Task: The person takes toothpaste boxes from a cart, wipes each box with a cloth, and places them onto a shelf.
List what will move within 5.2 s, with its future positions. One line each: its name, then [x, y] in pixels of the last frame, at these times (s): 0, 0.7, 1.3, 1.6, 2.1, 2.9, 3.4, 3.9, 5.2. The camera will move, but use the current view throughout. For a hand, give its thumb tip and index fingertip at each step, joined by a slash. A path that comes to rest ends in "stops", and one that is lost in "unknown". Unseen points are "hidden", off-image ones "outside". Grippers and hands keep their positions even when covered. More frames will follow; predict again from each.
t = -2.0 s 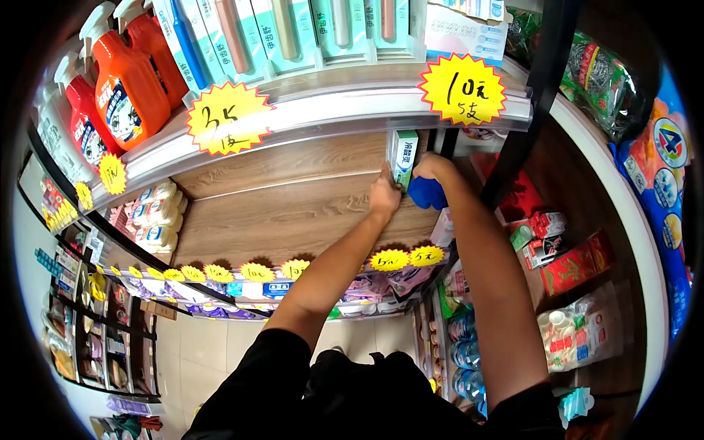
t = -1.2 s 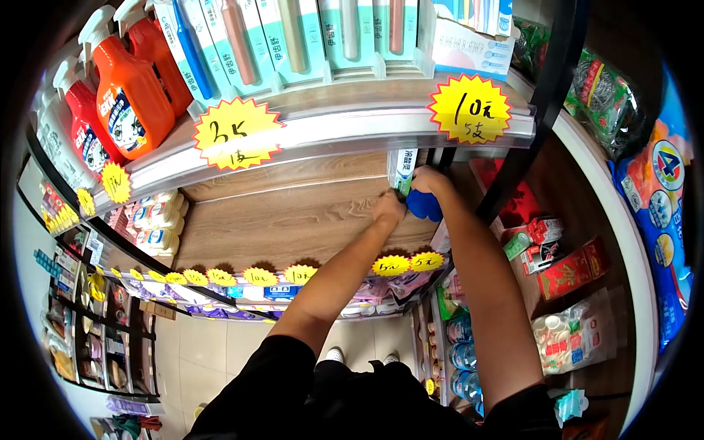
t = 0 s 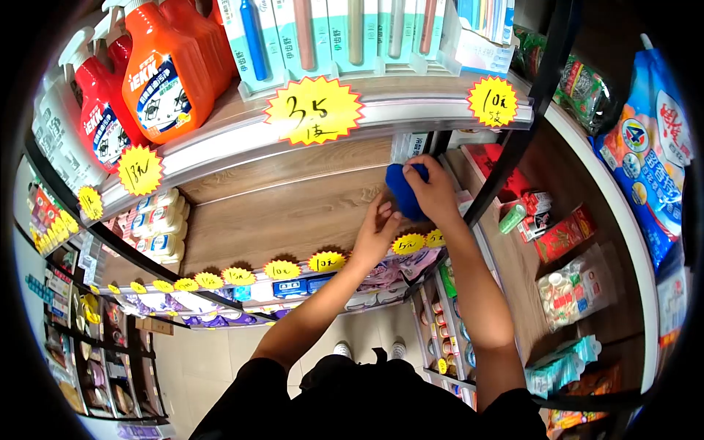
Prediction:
blue cloth: [405, 189] [336, 340] [255, 422] outside [141, 430] [93, 353] [77, 314] [71, 265] [70, 290]
white and green toothpaste box: hidden hidden hidden hidden hidden [68, 256] [68, 256] [68, 256] [66, 278]
left hand: [396, 216]/[383, 193] [332, 337]/[331, 326] [240, 422]/[239, 417] outside [136, 430]/[137, 426] [87, 360]/[90, 358] [73, 336]/[75, 337] [70, 320]/[71, 320] [66, 289]/[68, 287]
right hand: [409, 170]/[412, 167] [343, 348]/[351, 320] [255, 420]/[256, 411] [195, 439]/[193, 430] [135, 425]/[135, 420] [91, 347]/[91, 344] [72, 302]/[75, 306] [64, 260]/[67, 252] [67, 284]/[70, 279]

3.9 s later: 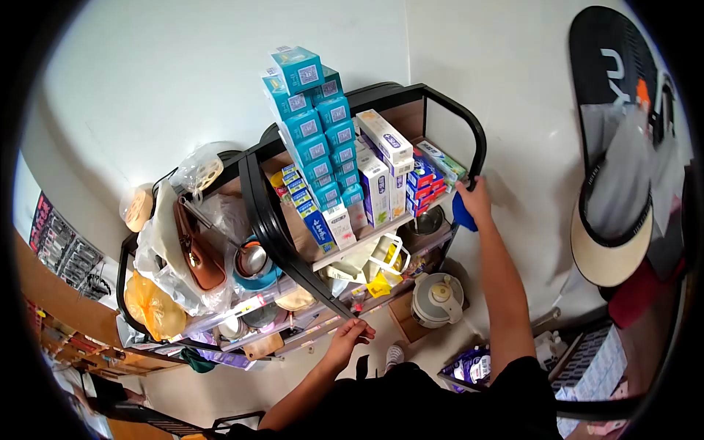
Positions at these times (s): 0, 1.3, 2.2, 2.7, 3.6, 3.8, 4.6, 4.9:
blue cloth: [463, 211] [449, 298] [348, 371] [419, 385] outside outside outside hidden
white and green toothpaste box: [442, 162] [455, 247] [386, 330] [408, 389] outside outside outside outside
left hand: [361, 322]/[366, 327] [435, 273]/[436, 266] [368, 333]/[392, 348] [393, 392]/[415, 394] outside outside outside outside
right hand: [458, 182]/[475, 178] [456, 276]/[471, 277] [345, 386]/[348, 373] [417, 394]/[426, 382] outside/[413, 427] outside outside unknown

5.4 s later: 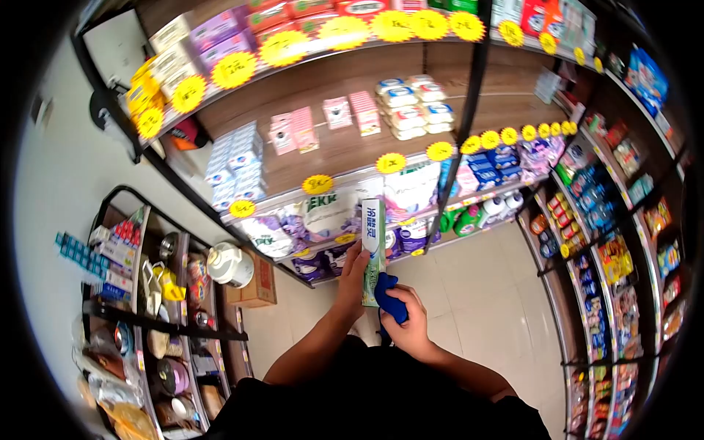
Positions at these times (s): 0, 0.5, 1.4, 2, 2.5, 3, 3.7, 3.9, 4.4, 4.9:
blue cloth: [391, 298] [493, 220] [554, 204] [593, 215] [601, 203] [594, 169] [587, 144] [589, 128] [583, 126] [581, 129]
white and green toothpaste box: [373, 252] [467, 241] [528, 219] [577, 202] [594, 180] [585, 139] [569, 97] [562, 97] [556, 93] [555, 92]
left hand: [364, 252]/[371, 241] [459, 241]/[467, 238] [527, 214]/[530, 207] [579, 193]/[582, 196] [589, 170]/[598, 177] [584, 132]/[585, 134] [573, 102]/[568, 94] [566, 101]/[561, 93] [558, 96]/[552, 88] [559, 101]/[552, 92]
right hand: [385, 311]/[388, 291] [489, 223]/[499, 208] [548, 214]/[557, 201] [591, 227]/[594, 212] [595, 209]/[599, 200] [591, 170]/[598, 166] [585, 143]/[587, 139] [587, 125]/[588, 122] [582, 122]/[580, 121] [580, 125]/[578, 124]

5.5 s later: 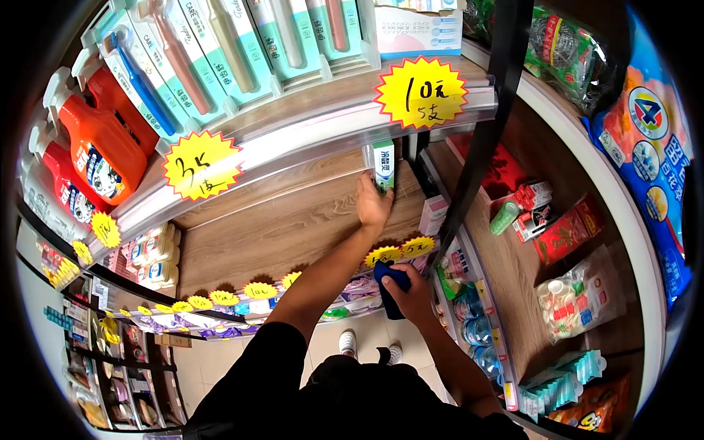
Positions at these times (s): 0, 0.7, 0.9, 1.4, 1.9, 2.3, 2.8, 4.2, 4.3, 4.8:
blue cloth: [391, 286] [419, 235] [401, 209] [363, 285] [319, 328] [245, 390] [188, 437] [101, 379] [98, 371] [94, 332]
left hand: [390, 190]/[370, 171] [361, 175]/[348, 161] [353, 168]/[357, 158] [363, 284]/[368, 265] [313, 315]/[315, 309] [224, 387]/[225, 381] outside/[184, 430] [99, 376]/[95, 372] [93, 368]/[92, 366] [91, 328]/[93, 328]
right hand: [385, 281]/[392, 270] [411, 201]/[414, 195] [389, 168]/[396, 166] [369, 257]/[375, 253] [327, 328]/[328, 314] [244, 378]/[250, 371] [181, 429]/[177, 420] [100, 380]/[102, 376] [97, 371]/[100, 369] [92, 329]/[95, 331]

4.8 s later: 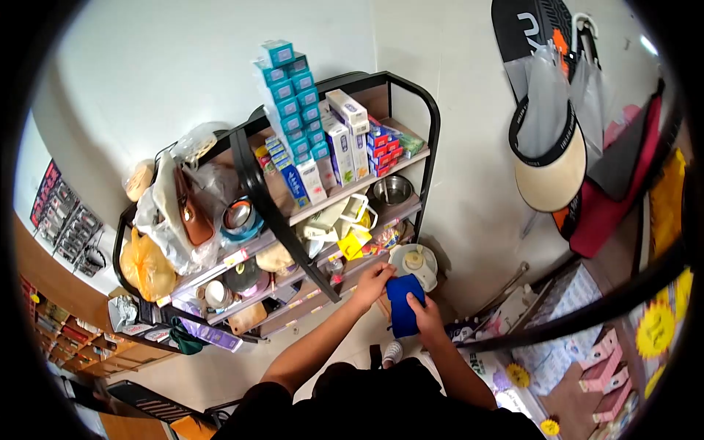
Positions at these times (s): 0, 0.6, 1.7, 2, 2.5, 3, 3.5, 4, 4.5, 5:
blue cloth: [404, 304] [430, 249] [444, 226] [406, 225] [364, 212] [341, 250] [378, 304] [318, 375] [280, 374] [310, 349]
white and green toothpaste box: [406, 140] [406, 140] [415, 194] [407, 199] [351, 249] [349, 267] [362, 316] [344, 335] [313, 344] [295, 357]
left hand: [391, 267]/[395, 272] [415, 155]/[416, 164] [409, 215]/[415, 204] [394, 217]/[407, 211] [341, 248]/[355, 245] [332, 272]/[348, 269] [344, 317]/[361, 313] [324, 347]/[344, 339] [291, 348]/[310, 346] [276, 352]/[303, 351]
right hand: [408, 296]/[403, 295] [434, 242]/[434, 244] [444, 224]/[448, 226] [403, 240]/[407, 222] [357, 219]/[365, 206] [332, 261]/[341, 252] [366, 315]/[376, 303] [315, 387]/[317, 377] [276, 389]/[273, 377] [309, 350]/[317, 338]

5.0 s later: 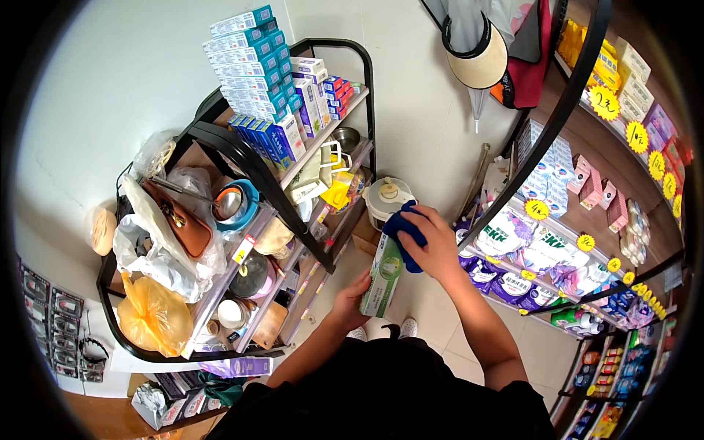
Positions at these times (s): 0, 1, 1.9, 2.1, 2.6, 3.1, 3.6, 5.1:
blue cloth: [405, 234] [388, 306] [395, 305] [398, 301] [427, 246] [457, 264] [447, 251] [466, 257]
white and green toothpaste box: [385, 269] [397, 258] [403, 250] [407, 253] [406, 274] [404, 252] [408, 267] [419, 224]
left hand: [366, 277]/[384, 264] [380, 274]/[391, 257] [392, 258]/[405, 253] [387, 263]/[408, 263] [392, 270]/[410, 265] [402, 278]/[393, 243] [405, 288]/[403, 253] [412, 231]/[419, 210]
right hand: [404, 238]/[408, 217] [394, 327]/[386, 309] [400, 328]/[394, 310] [404, 323]/[398, 306] [432, 249]/[433, 229] [457, 258]/[460, 241] [443, 239]/[441, 222] [471, 242]/[475, 231]

